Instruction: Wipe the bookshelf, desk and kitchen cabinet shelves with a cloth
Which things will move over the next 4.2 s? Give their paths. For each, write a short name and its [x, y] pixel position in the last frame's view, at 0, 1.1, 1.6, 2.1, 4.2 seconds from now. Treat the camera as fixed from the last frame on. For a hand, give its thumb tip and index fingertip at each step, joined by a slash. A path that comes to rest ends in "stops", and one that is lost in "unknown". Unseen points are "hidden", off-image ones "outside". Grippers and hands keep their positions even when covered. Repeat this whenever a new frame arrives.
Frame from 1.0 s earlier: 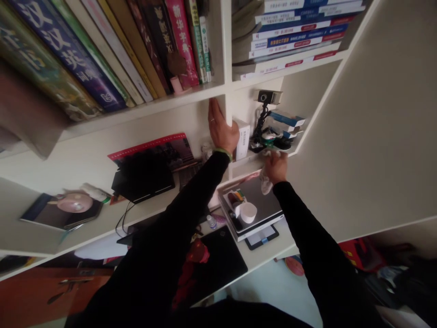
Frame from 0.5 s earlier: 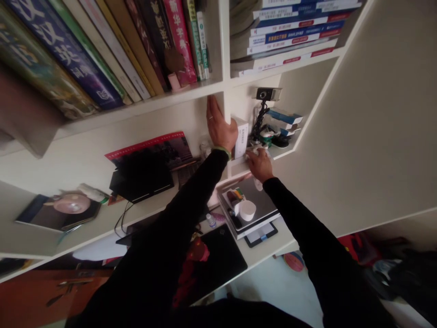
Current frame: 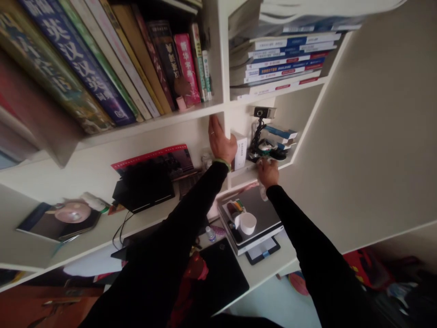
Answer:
grey-white cleaning cloth: [264, 179] [257, 188] [229, 202] [245, 190] [291, 262]
left hand: [227, 133]/[214, 110] [225, 135]/[212, 107] [226, 136]/[214, 110] [226, 136]/[213, 109] [270, 274]/[267, 261]
right hand: [259, 165]/[260, 159] [263, 175]/[262, 169] [233, 189]/[229, 185] [243, 185]/[243, 178] [294, 252]/[284, 240]

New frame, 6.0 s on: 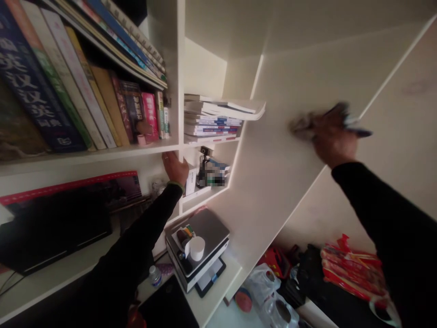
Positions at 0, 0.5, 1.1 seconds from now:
grey-white cleaning cloth: [328, 123] [289, 111] [245, 170]
right hand: [315, 137]/[307, 128] [274, 119]/[279, 106] [241, 177]/[235, 172]

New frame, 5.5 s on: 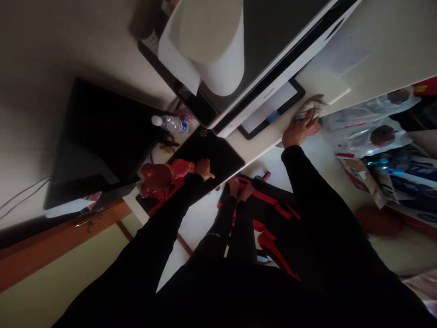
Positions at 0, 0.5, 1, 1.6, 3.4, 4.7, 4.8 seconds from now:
grey-white cleaning cloth: [309, 112] [309, 112] [292, 126] [223, 176] hidden [238, 159] [238, 160]
right hand: [288, 121]/[311, 111] [290, 120]/[312, 110] [277, 137]/[293, 124] [220, 184]/[224, 173] unknown

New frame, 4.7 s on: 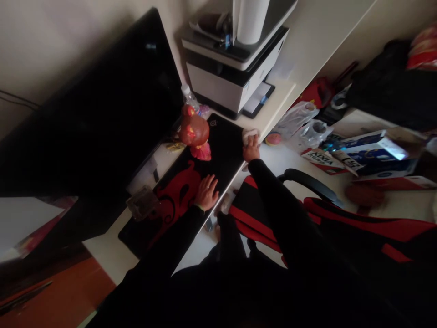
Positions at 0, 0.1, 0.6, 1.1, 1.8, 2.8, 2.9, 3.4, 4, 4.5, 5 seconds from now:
grey-white cleaning cloth: [250, 137] [250, 137] [251, 138] [226, 169] [222, 174] [199, 183] [202, 195] [212, 191] [205, 198] [202, 205] [156, 284]
left hand: [216, 191]/[218, 180] [216, 191]/[218, 180] [218, 192]/[219, 181] [215, 193]/[217, 182] [194, 211]/[193, 199] [192, 211]/[189, 199] [190, 211]/[185, 199] [191, 210]/[186, 199] [189, 206]/[185, 197] [178, 244]/[171, 232] [144, 291]/[138, 278]
right hand: [243, 147]/[249, 136] [243, 147]/[248, 136] [244, 148]/[250, 136] [225, 182]/[221, 169] [221, 187]/[216, 174] [194, 193]/[185, 183] [196, 203]/[185, 196] [218, 199]/[207, 192] [207, 212]/[197, 201] [201, 218]/[194, 208] [153, 278]/[150, 271]

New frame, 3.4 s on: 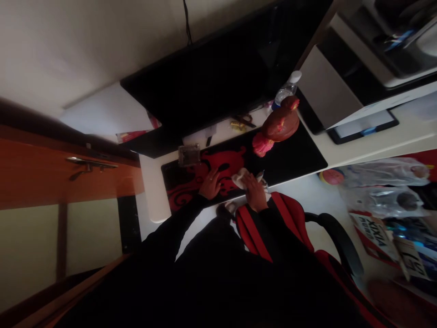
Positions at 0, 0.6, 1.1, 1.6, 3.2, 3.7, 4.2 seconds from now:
grey-white cleaning cloth: [246, 180] [237, 182] [230, 185] [169, 211] [134, 236] [53, 252] [2, 274]
left hand: [219, 183]/[221, 172] [219, 179]/[221, 170] [196, 199]/[195, 188] [160, 210]/[160, 200] [124, 220]/[132, 215] [38, 253]/[47, 250] [12, 271]/[14, 270]
right hand: [247, 190]/[241, 179] [231, 193]/[230, 180] [223, 194]/[222, 183] [170, 207]/[169, 202] [118, 230]/[121, 232] unknown

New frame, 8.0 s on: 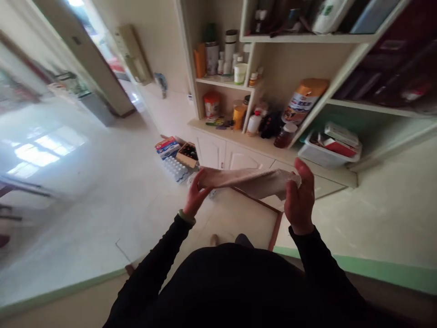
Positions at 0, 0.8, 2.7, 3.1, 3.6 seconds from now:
grey-white cleaning cloth: [247, 181] [281, 151] hidden [228, 138] [228, 139]
left hand: [214, 187]/[204, 171] [267, 140]/[266, 148] [226, 135]/[226, 134] [217, 125]/[218, 121] [217, 121]/[221, 117]
right hand: [290, 181]/[284, 170] [295, 147]/[294, 141] unknown

